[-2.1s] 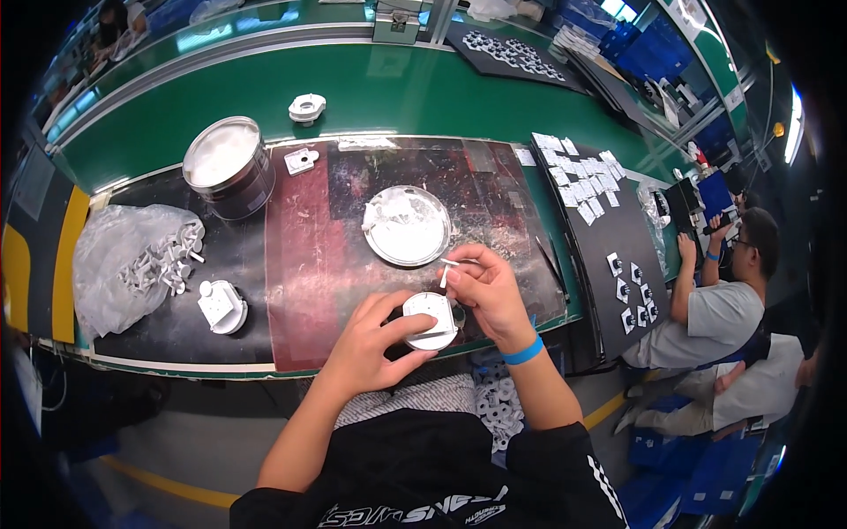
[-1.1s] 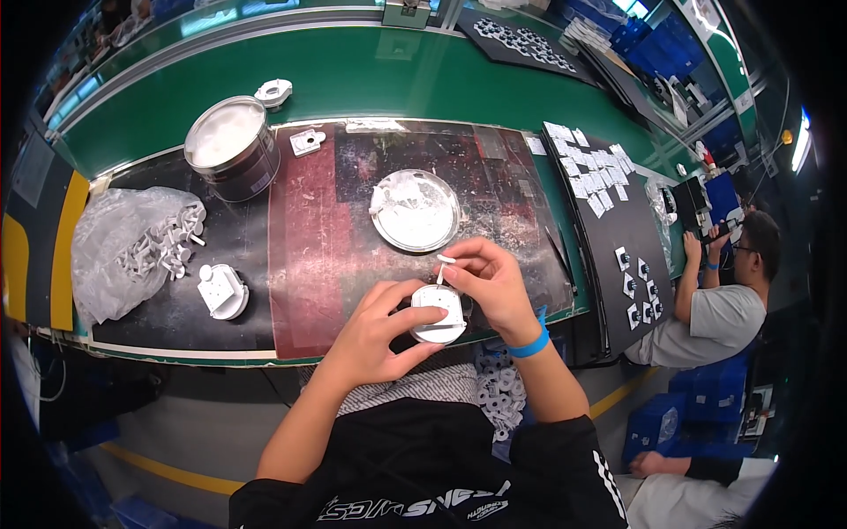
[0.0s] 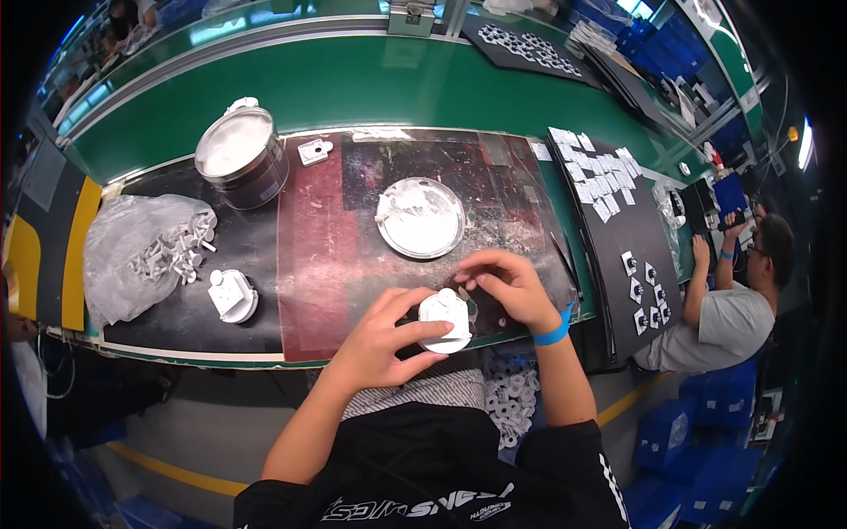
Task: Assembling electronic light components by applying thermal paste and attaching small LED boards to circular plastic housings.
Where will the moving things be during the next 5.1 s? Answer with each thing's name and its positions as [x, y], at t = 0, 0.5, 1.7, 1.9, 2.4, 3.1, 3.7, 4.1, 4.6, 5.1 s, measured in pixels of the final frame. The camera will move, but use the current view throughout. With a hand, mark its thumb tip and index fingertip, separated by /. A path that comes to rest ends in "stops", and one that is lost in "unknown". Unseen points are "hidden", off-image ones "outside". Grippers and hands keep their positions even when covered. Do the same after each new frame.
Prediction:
round white plastic housing with square plate: [445, 324] [427, 300] [193, 332] [196, 320] [193, 307] stops
white plastic pin with round head: [446, 296] [427, 271] [172, 320] [179, 308] [176, 294] stops
round white plastic housing: [242, 104] [242, 104] [242, 104] [242, 104] [242, 104] [242, 104] [143, 135] [132, 155] [336, 186] [479, 305]
left hand: [438, 359]/[450, 327] [433, 339]/[446, 303] [221, 351]/[192, 335] [217, 338]/[191, 321] [227, 341]/[209, 333] [423, 319]/[427, 290] [155, 142]/[144, 119] [136, 154]/[129, 138] [240, 219]/[294, 172] [397, 335]/[436, 326]
right hand: [478, 279]/[459, 265] [467, 287]/[457, 279] [468, 290]/[460, 285] [467, 290]/[458, 285] [470, 294]/[463, 288] [540, 289]/[540, 278] [539, 288]/[536, 286] [520, 294]/[524, 287] [522, 294]/[524, 288] [618, 304]/[626, 294]

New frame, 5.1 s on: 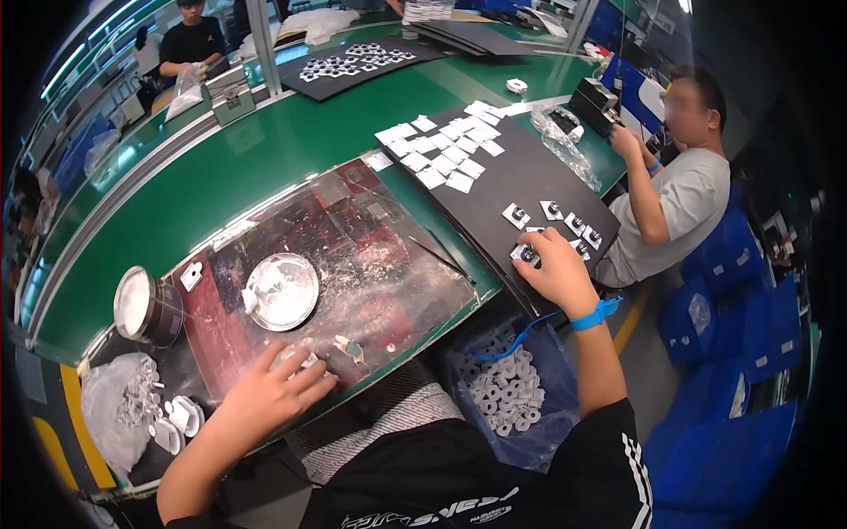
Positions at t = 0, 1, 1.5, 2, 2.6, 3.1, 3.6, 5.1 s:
round white plastic housing: [304, 361] [299, 370] [278, 380] [315, 366] [314, 370] [315, 369] [316, 375] hidden
square white plate with black ring: [525, 255] [493, 271] [356, 327] [354, 316] [324, 359] [325, 360] [325, 362] hidden
left hand: [301, 399]/[328, 377] [335, 388]/[288, 342] [319, 392]/[282, 338] [344, 380]/[312, 363] [350, 379]/[305, 329] [349, 380]/[309, 334] [346, 382]/[315, 348] [348, 363]/[330, 336]
right hand: [520, 260]/[524, 244] [492, 294]/[482, 258] [370, 336]/[357, 299] [368, 299]/[365, 304] [343, 370]/[334, 350] [349, 371]/[337, 355] [352, 364]/[342, 345] [167, 382]/[155, 373]

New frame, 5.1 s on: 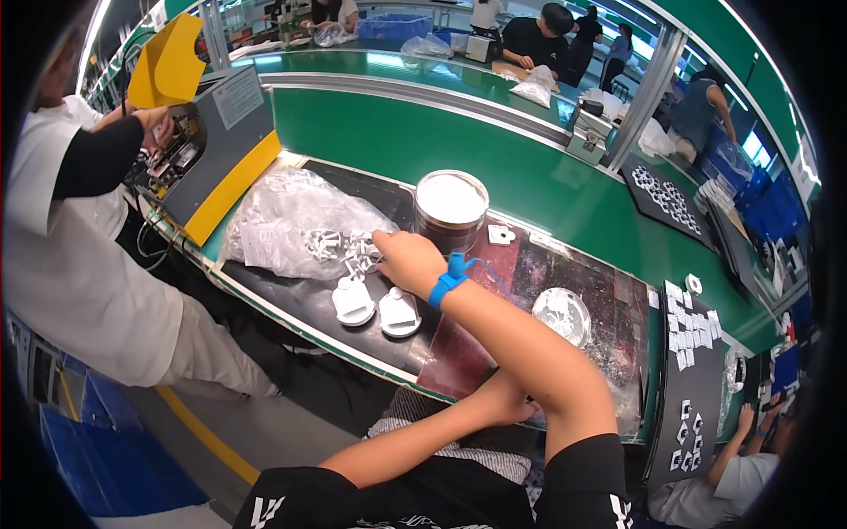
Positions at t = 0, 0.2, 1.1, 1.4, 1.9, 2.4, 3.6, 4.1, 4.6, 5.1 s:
white plastic pin with round head: hidden hidden [571, 325] [572, 307] [588, 322] [581, 320] [580, 323] [582, 316] [586, 343] [557, 378]
right hand: [383, 263]/[383, 248] [387, 259]/[379, 246] [579, 330]/[582, 325] [578, 311]/[579, 305] [597, 327]/[593, 321] [594, 323]/[586, 321] [592, 324]/[585, 321] [590, 321]/[585, 316] [593, 343]/[590, 334] [561, 388]/[568, 384]

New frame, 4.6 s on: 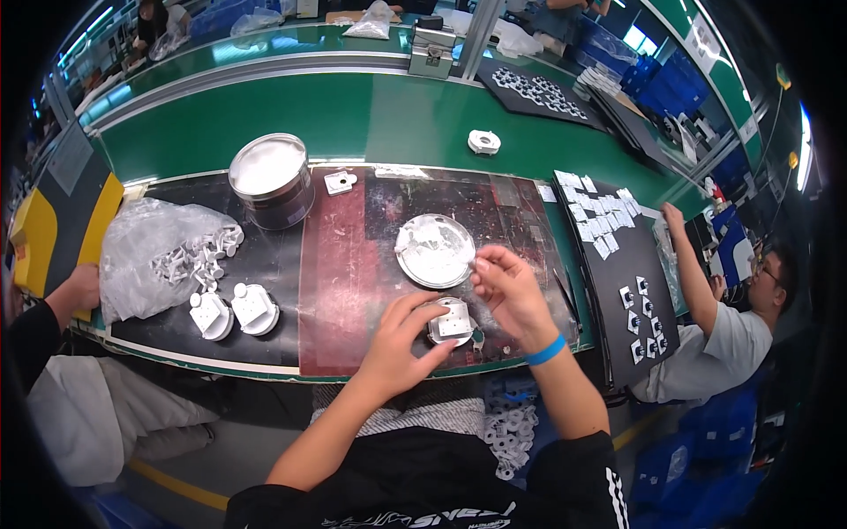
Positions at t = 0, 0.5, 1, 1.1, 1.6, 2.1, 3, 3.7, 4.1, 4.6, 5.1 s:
white plastic pin with round head: [472, 266] [449, 317] [458, 320] [462, 324] [476, 259] [439, 267] [420, 260] [448, 273] [412, 326] [421, 341] [492, 319]
left hand: [450, 346]/[446, 314] [448, 341]/[446, 317] [452, 341]/[464, 333] [458, 345]/[467, 330] [446, 364]/[437, 317] [451, 364]/[449, 325] [449, 361]/[449, 325] [442, 355]/[436, 323] [423, 336]/[425, 317] [416, 353]/[431, 351] [406, 369]/[413, 337]
right hand: [480, 264]/[475, 255] [457, 326]/[466, 318] [460, 333]/[451, 320] [463, 334]/[453, 319] [488, 263]/[486, 257] [446, 270]/[444, 263] [425, 258]/[431, 258] [451, 259]/[444, 276] [435, 320]/[424, 330] [454, 337]/[445, 319] [503, 323]/[499, 307]

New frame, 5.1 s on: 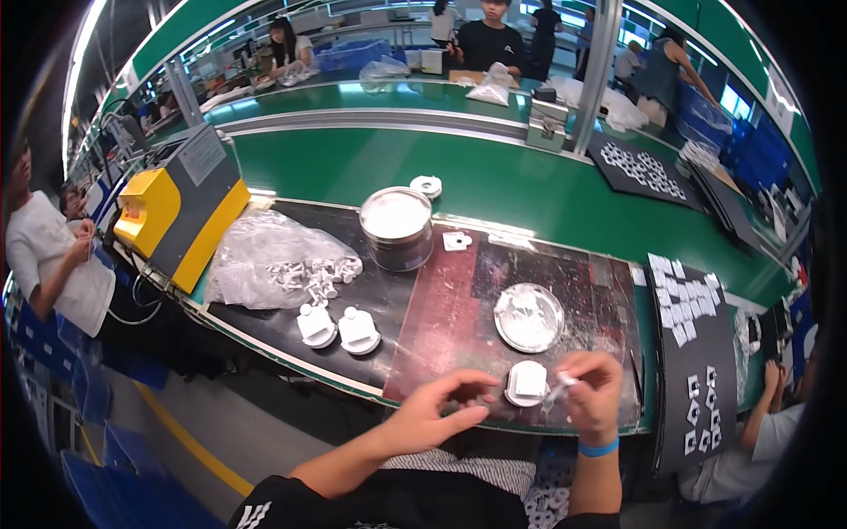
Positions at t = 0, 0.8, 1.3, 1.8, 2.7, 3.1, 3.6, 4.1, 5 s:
round white plastic housing: [527, 385] [527, 385] [527, 385] [527, 385] [532, 390] [529, 395] [529, 398] [528, 403] [533, 398]
square white plate with black ring: [528, 380] [528, 380] [528, 380] [528, 380] [532, 386] [532, 391] stops
white plastic pin with round head: [562, 384] [593, 323] [588, 324] [580, 323] [568, 365] [556, 360] [549, 367] [548, 376] [548, 379]
round white plastic housing: [425, 186] [401, 188] [349, 205] [349, 213] stops
left hand: [478, 410]/[492, 386] [383, 202]/[405, 173] [340, 227]/[347, 201] [407, 322]/[416, 290] [520, 425]/[535, 356] [519, 432]/[535, 359] [520, 432]/[537, 360] [516, 438]/[537, 363] [520, 431]/[545, 362]
right hand: [571, 388]/[571, 374] [598, 325]/[602, 323] [591, 329]/[596, 323] [587, 322]/[586, 316] [578, 366]/[576, 359] [563, 362]/[563, 354] [558, 366]/[557, 358] [552, 384]/[551, 374] [581, 377]/[577, 368]

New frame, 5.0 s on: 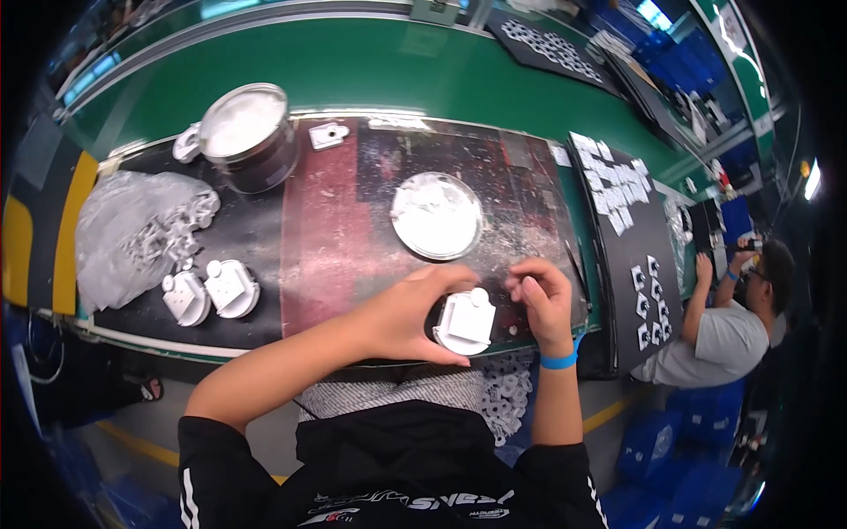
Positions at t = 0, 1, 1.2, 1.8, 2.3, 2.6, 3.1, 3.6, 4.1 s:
round white plastic housing: [464, 324] [275, 239] stops
square white plate with black ring: [468, 319] [273, 234] stops
white plastic pin with round head: [478, 296] [264, 215] stops
round white plastic housing: [188, 143] [188, 143] [188, 143] [185, 87] [459, 267] [484, 311] [474, 303] [470, 307] [477, 306]
square white plate with black ring: hidden hidden hidden hidden hidden hidden [639, 323] [633, 322] [557, 310]
left hand: [458, 362]/[469, 275] [291, 260]/[262, 182] [181, 139]/[174, 93] [200, 111]/[175, 87] [452, 317]/[473, 230] [470, 337]/[491, 283] [457, 329]/[476, 278] [456, 332]/[482, 278] [468, 345]/[487, 302]
right hand: [515, 284]/[507, 273] [488, 293]/[486, 291] [490, 286]/[488, 289] [495, 284]/[493, 279] [486, 285]/[482, 285] [514, 281]/[491, 273] [496, 302]/[501, 282] [632, 323]/[641, 314] [547, 334]/[557, 307]

